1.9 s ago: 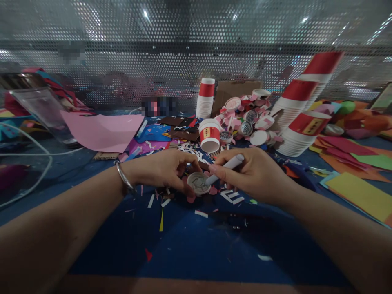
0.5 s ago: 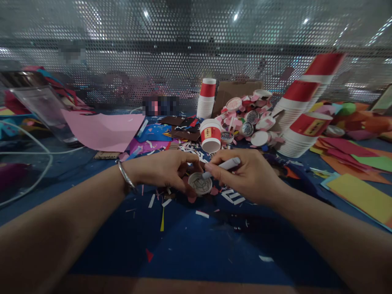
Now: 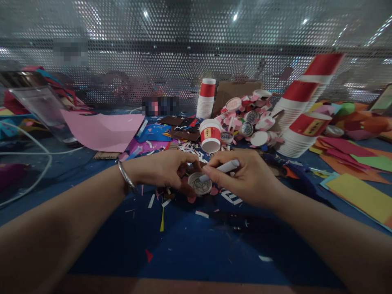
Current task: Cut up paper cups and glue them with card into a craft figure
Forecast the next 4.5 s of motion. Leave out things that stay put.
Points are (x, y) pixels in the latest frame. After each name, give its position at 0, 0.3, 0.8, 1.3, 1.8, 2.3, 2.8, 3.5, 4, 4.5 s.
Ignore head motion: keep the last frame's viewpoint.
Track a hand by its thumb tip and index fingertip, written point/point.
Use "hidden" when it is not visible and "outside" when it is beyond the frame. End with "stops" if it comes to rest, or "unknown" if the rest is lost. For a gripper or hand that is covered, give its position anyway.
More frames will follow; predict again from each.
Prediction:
right hand: (205, 169)/(210, 180) (207, 172)/(213, 185) (208, 167)/(214, 178) (208, 169)/(213, 180) (210, 170)/(217, 181) (207, 165)/(210, 174) (201, 170)/(203, 176) (208, 167)/(212, 176) (212, 167)/(217, 179) (214, 167)/(223, 180)

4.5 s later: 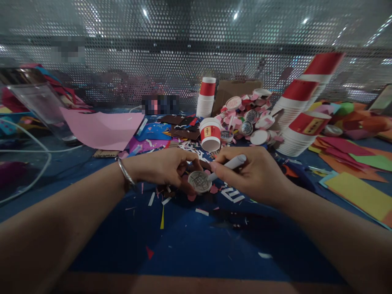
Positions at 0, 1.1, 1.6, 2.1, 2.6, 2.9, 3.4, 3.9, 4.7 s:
grey marker pen: (228, 166) (221, 168) (219, 166) (215, 168) (224, 162) (225, 162) (227, 161) (223, 161) (235, 156)
left hand: (198, 199)/(203, 177) (198, 201)/(204, 177) (195, 200)/(203, 176) (196, 199)/(205, 176) (197, 198)/(201, 178) (195, 196)/(202, 177) (198, 198)/(203, 177) (197, 198)/(201, 177) (203, 162)/(202, 150)
right hand: (214, 165)/(223, 178) (205, 168)/(214, 180) (202, 167)/(209, 178) (197, 169)/(201, 177) (211, 162)/(218, 173) (213, 160)/(222, 173) (214, 159)/(220, 172) (208, 160)/(213, 171) (216, 155)/(219, 164)

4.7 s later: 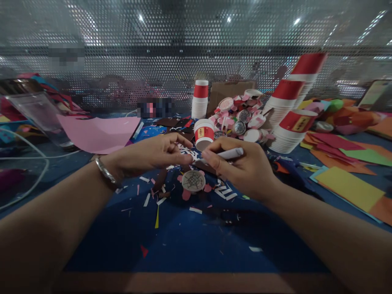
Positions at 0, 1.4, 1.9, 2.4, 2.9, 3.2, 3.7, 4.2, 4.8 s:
paper turtle with pink legs: (194, 181) (194, 181) (194, 181) (194, 182) (200, 168) (233, 102) hidden hidden hidden
grey marker pen: (223, 156) (219, 157) (227, 152) (177, 120) (176, 126) (174, 126) (172, 125) (143, 140) (152, 160)
left hand: (194, 163)/(194, 151) (193, 149)/(202, 153) (190, 137)/(196, 135) (171, 118)/(172, 133) (170, 125)/(167, 137) (167, 124)/(164, 136) (167, 127)/(164, 138) (143, 135)/(125, 141) (191, 118)/(192, 111)
right hand: (205, 155)/(209, 164) (202, 156)/(204, 160) (206, 149)/(208, 155) (197, 181)/(192, 175) (205, 159)/(199, 159) (243, 96)/(237, 96) (228, 130)/(227, 132) (214, 144)/(215, 145) (216, 147)/(217, 151)

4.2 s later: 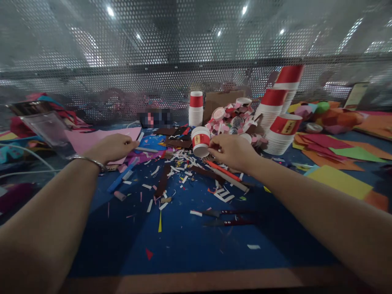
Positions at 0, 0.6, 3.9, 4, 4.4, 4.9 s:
grey marker pen: (145, 149) (154, 167) stops
short stack of red and white paper cups: (201, 141) (202, 139) (202, 132) (202, 131) (204, 127) (204, 127)
red and white paper cup: hidden hidden (223, 126) (223, 128) (212, 141) (205, 150)
red and white paper cup: hidden hidden hidden hidden (194, 138) (184, 149)
left hand: (145, 145)/(128, 151) (188, 127)/(189, 121) (202, 149)/(199, 143) (203, 148)/(200, 137) (206, 149)/(201, 132) (192, 152)/(188, 141)
right hand: (211, 150)/(212, 151) (213, 152)/(214, 156) (222, 138)/(233, 125) (221, 140)/(231, 128) (212, 155)/(217, 142) (207, 164)/(207, 147)

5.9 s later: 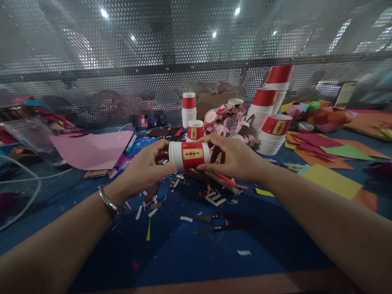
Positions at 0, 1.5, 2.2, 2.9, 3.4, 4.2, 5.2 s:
red and white paper cup: (192, 155) (190, 155) (193, 154) (194, 156) (187, 172) (166, 143) (161, 127)
red and white paper cup: (172, 154) (171, 153) (174, 150) (155, 140) (152, 149) hidden hidden
dark thread snips: (220, 222) (220, 222) (220, 222) (220, 222) (220, 222) (220, 222) (211, 190)
right hand: (198, 169)/(197, 145) (196, 170)/(195, 144) (201, 169)/(195, 142) (198, 171)/(197, 149) (193, 187)/(194, 162) (206, 198)/(215, 194) (213, 194)/(215, 196)

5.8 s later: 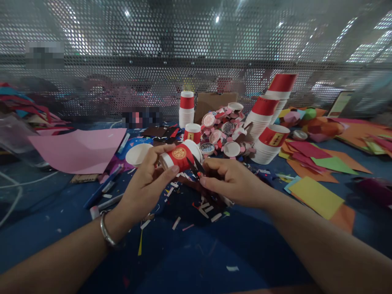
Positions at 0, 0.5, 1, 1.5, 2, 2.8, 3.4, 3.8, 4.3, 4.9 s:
red and white paper cup: (181, 158) (187, 160) (185, 155) (186, 155) (184, 152) (181, 152) (186, 154) (190, 156) (190, 154) (192, 157)
dark thread snips: (198, 169) (196, 169) (193, 169) (193, 167) (191, 170) (189, 172) (188, 175) (195, 172) (194, 172) (193, 177)
left hand: (179, 165)/(176, 150) (183, 165)/(181, 153) (186, 170)/(175, 149) (184, 170)/(173, 152) (184, 168)/(169, 152) (184, 170)/(165, 154) unknown
right hand: (201, 181)/(208, 184) (196, 176)/(201, 181) (194, 173)/(205, 184) (194, 162)/(202, 188) (193, 163)/(202, 189) (189, 164)/(196, 190) (188, 166)/(197, 192) (193, 159)/(195, 190) (190, 162)/(193, 184) (188, 163)/(194, 185)

